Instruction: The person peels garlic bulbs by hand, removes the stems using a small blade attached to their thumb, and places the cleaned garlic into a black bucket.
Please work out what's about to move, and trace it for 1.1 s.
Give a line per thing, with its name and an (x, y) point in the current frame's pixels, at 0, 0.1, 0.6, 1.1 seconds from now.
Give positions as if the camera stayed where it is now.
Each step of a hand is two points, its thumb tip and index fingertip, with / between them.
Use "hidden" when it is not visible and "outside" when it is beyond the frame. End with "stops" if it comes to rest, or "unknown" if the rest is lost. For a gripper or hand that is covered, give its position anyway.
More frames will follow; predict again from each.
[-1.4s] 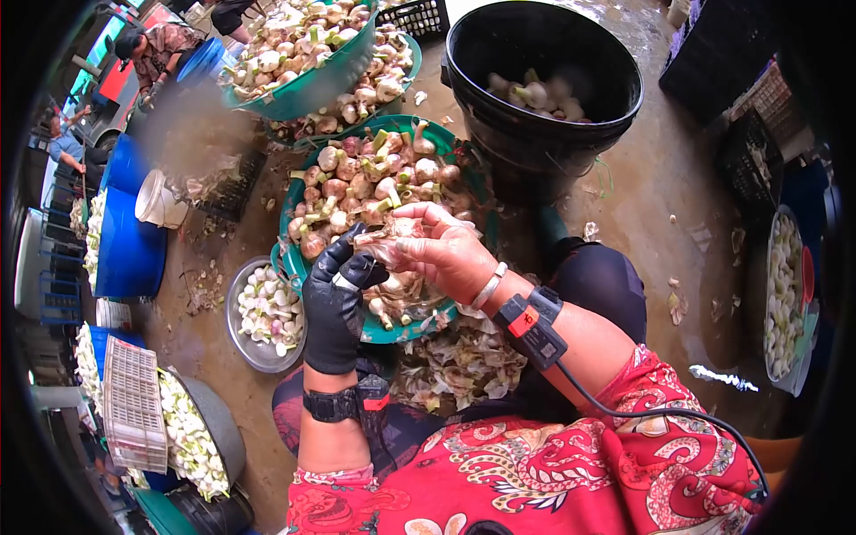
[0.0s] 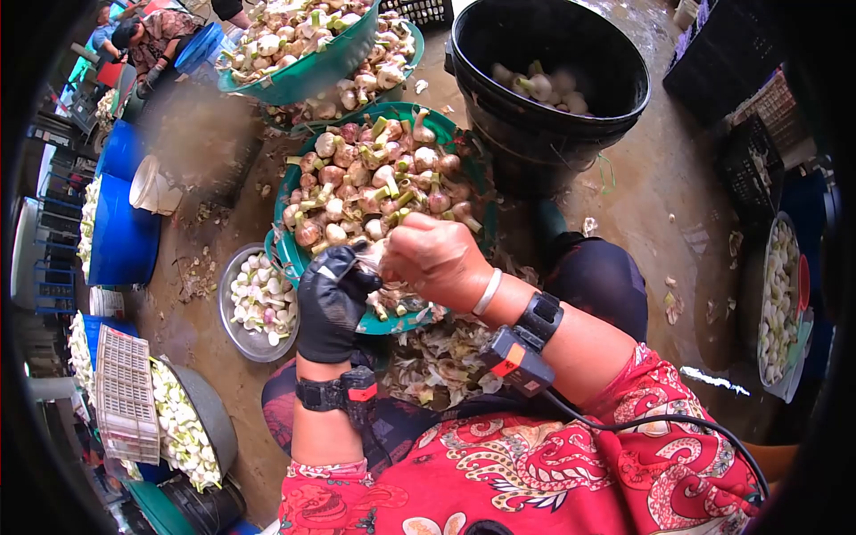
garlic bulb: (376, 254) (383, 236) (365, 236) (378, 243)
left hand: (345, 260)/(356, 251) (309, 255)/(320, 242) (372, 253)/(362, 215) (387, 261)/(371, 219)
right hand: (394, 266)/(402, 257) (406, 232)/(416, 237) (389, 252)/(392, 239) (404, 255)/(405, 253)

